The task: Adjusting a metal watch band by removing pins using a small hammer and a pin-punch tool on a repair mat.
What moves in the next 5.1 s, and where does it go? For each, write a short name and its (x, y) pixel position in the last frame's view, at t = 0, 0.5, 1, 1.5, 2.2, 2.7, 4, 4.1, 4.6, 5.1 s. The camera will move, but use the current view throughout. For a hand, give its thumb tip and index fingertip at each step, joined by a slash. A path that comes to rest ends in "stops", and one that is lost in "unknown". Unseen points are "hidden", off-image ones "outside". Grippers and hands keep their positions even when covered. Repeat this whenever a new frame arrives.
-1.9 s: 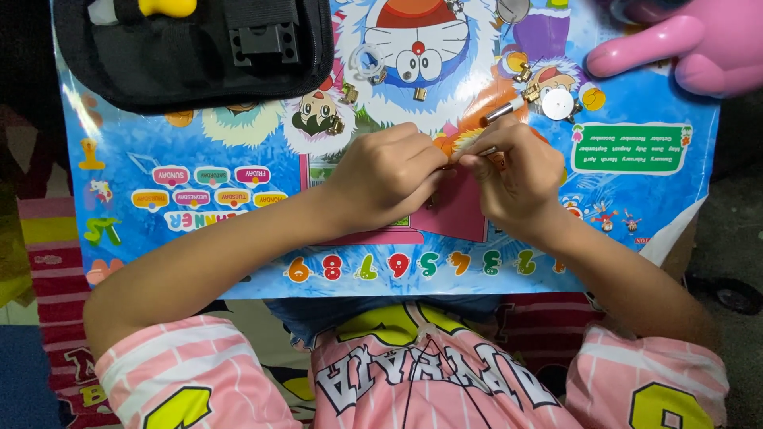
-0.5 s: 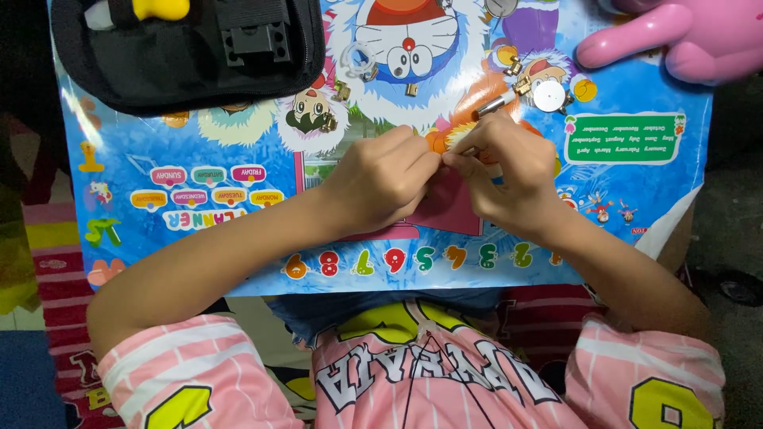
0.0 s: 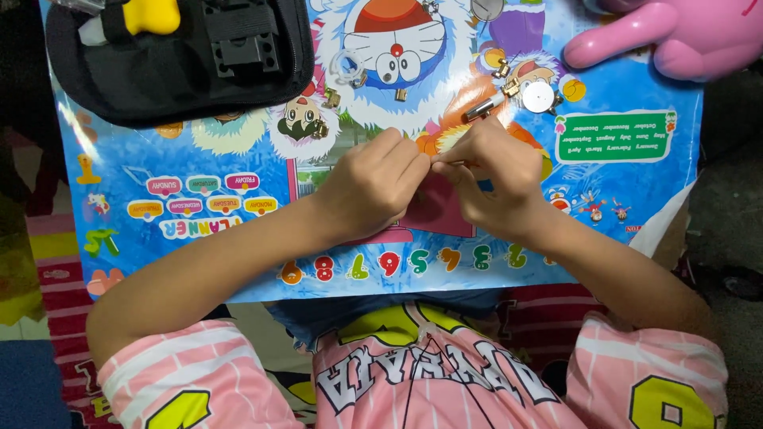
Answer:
gold metal watch band: hidden (434, 156) (414, 155) (401, 170) (423, 186) (430, 182) (418, 178) (418, 179) (421, 179) (425, 180)
thin steel pin punch: (459, 162) (459, 153) (485, 128) (482, 164) (491, 168) (497, 167) (472, 165) (473, 165) (465, 167) (465, 168)
left hand: (412, 160)/(414, 167) (418, 160)/(415, 167) (429, 149)/(433, 141) (419, 130)/(434, 133) (429, 167)/(438, 166) (439, 177)/(434, 167) (436, 168)/(400, 187) (436, 168)/(397, 189) (431, 168)/(405, 189) (424, 168)/(408, 188)
right hand: (436, 156)/(441, 164) (438, 145)/(442, 157) (481, 125)/(467, 143) (469, 160)/(450, 156) (481, 164)/(461, 170) (491, 166)/(465, 171) (459, 163)/(446, 173) (459, 163)/(447, 175) (454, 166)/(442, 177) (455, 168)/(443, 178)

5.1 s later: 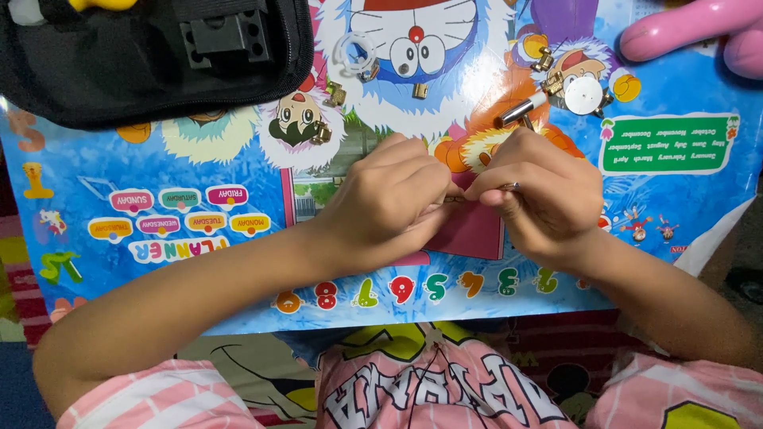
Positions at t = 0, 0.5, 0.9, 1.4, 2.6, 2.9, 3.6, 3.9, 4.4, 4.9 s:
left hand: (448, 185)/(429, 209) (450, 187)/(429, 214) (451, 187)/(428, 214) (445, 186)/(438, 209) (442, 178)/(441, 188) (441, 178)/(437, 189) (444, 180)/(435, 195) stops
right hand: (489, 189)/(471, 198) (485, 195)/(469, 199) (485, 197)/(470, 200) (477, 193)/(465, 197) (478, 177)/(465, 183) (481, 179)/(466, 182) (480, 185)/(466, 190) stops

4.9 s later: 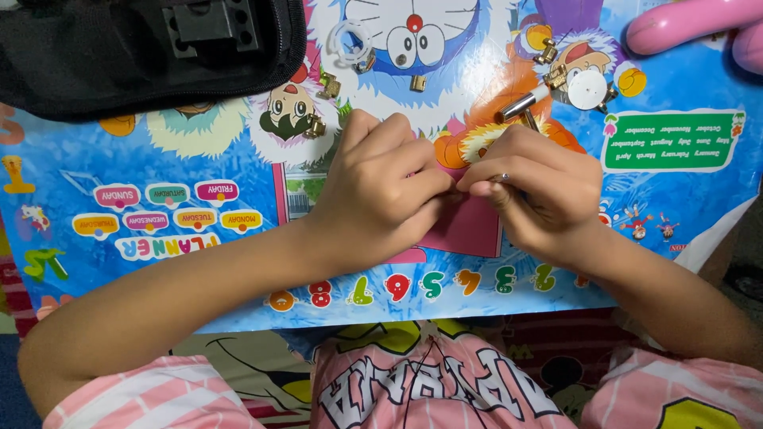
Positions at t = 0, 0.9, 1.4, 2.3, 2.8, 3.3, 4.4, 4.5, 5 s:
left hand: (434, 173)/(429, 193) (435, 165)/(433, 189) (415, 177)/(438, 198) (436, 171)/(448, 194) (434, 176)/(448, 194) (442, 168)/(437, 193) stops

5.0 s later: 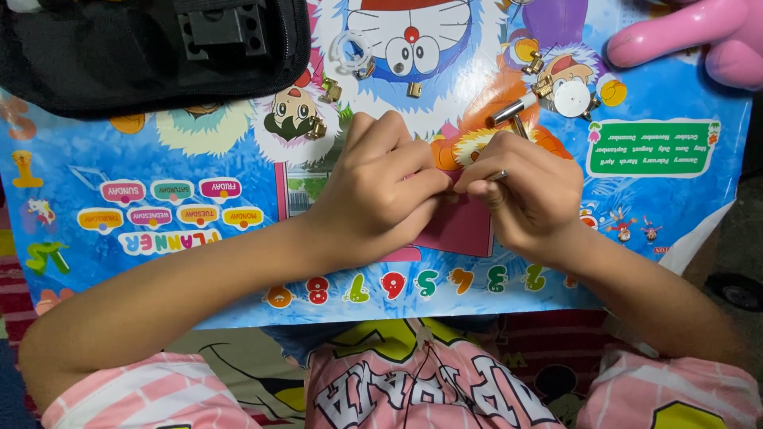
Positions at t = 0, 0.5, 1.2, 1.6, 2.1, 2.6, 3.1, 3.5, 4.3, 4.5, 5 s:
gold metal watch band: hidden hidden hidden hidden hidden hidden (446, 193) (434, 168) (432, 173) (436, 171) (447, 219)
thin steel pin punch: (494, 178) (494, 176) (493, 177) (491, 180) (490, 180) (491, 181) (494, 184) (514, 186) (518, 199) (515, 204) (503, 239)
left hand: (437, 171)/(434, 189) (433, 170)/(433, 188) (434, 173)/(432, 188) (434, 170)/(431, 188) (432, 172)/(430, 190) (428, 171)/(429, 190) (438, 167)/(437, 183) (459, 176)/(453, 166) (449, 162)/(450, 169) (440, 154)/(438, 175) (456, 197)/(420, 220)
right hand: (478, 184)/(463, 187) (479, 184)/(461, 186) (475, 181)/(461, 187) (474, 181)/(461, 187) (475, 183)/(461, 189) (473, 182)/(460, 189) (475, 183)/(464, 187) (501, 188)/(481, 179) (503, 182)/(482, 186) (496, 182)/(475, 185) (483, 236)/(472, 228)

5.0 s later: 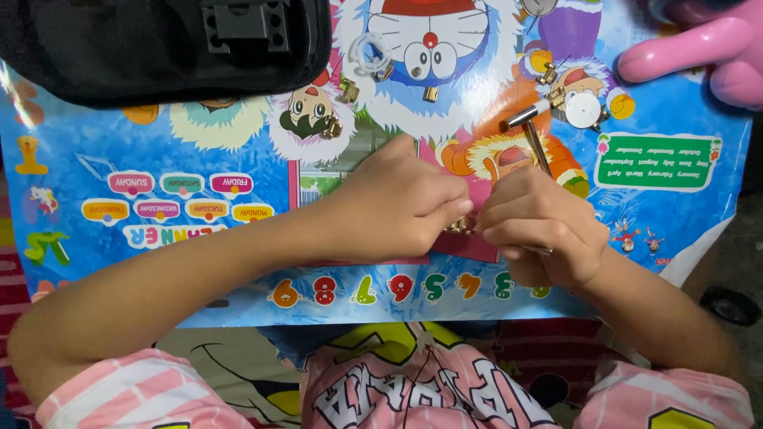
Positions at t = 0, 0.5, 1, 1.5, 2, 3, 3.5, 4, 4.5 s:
gold metal watch band: (459, 225) (461, 226) (461, 221) (463, 220) (462, 187) (454, 190) (485, 204) (446, 164) (467, 184)
thin steel pin punch: (527, 247) (512, 240) (510, 244) (509, 242) (538, 182) (417, 117) stops
small gold band link: hidden hidden hidden hidden hidden hidden hidden (493, 172) (488, 200)
left hand: (469, 204)/(432, 225) (469, 197)/(434, 226) (467, 193)/(433, 224) (469, 191)/(435, 223) (461, 164)/(450, 195) (481, 209)/(468, 191) (477, 192)/(477, 188) (465, 162)/(459, 151) (476, 182)/(457, 179)
right hand: (501, 244)/(489, 235) (491, 240)/(476, 233) (491, 240)/(473, 238) (496, 236)/(473, 235) (527, 160)/(515, 165) (494, 188)/(491, 213) (498, 194)/(503, 227) (513, 174)/(504, 202) (488, 182)/(483, 168)

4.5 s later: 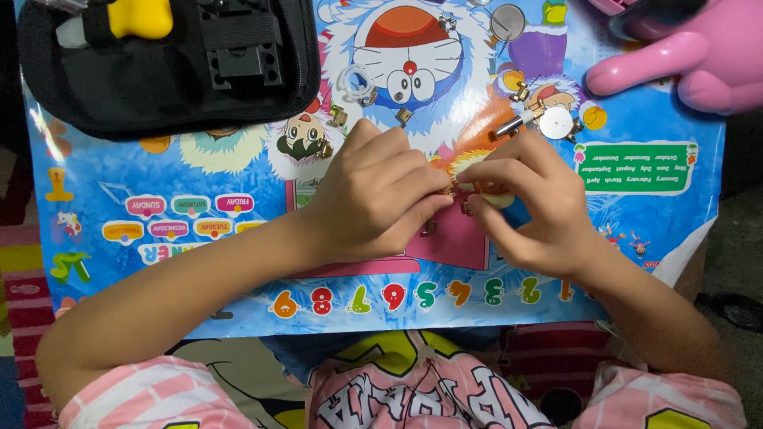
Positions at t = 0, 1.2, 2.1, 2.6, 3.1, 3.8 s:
gold metal watch band: (446, 192) (447, 207) (428, 200) (429, 204) (428, 186) (448, 203)
small gold band link: (467, 206) (455, 207) hidden hidden (450, 185) (455, 201)
left hand: (453, 190)/(437, 188) (438, 183)/(417, 208) (447, 206)/(441, 200) (448, 215)/(435, 208) (448, 194)/(436, 193) (454, 190)/(429, 196)
right hand: (468, 190)/(461, 177) (461, 196)/(466, 199) (456, 205)/(453, 191) (447, 215)/(451, 197) (459, 198)/(459, 191) (460, 201)/(467, 208)

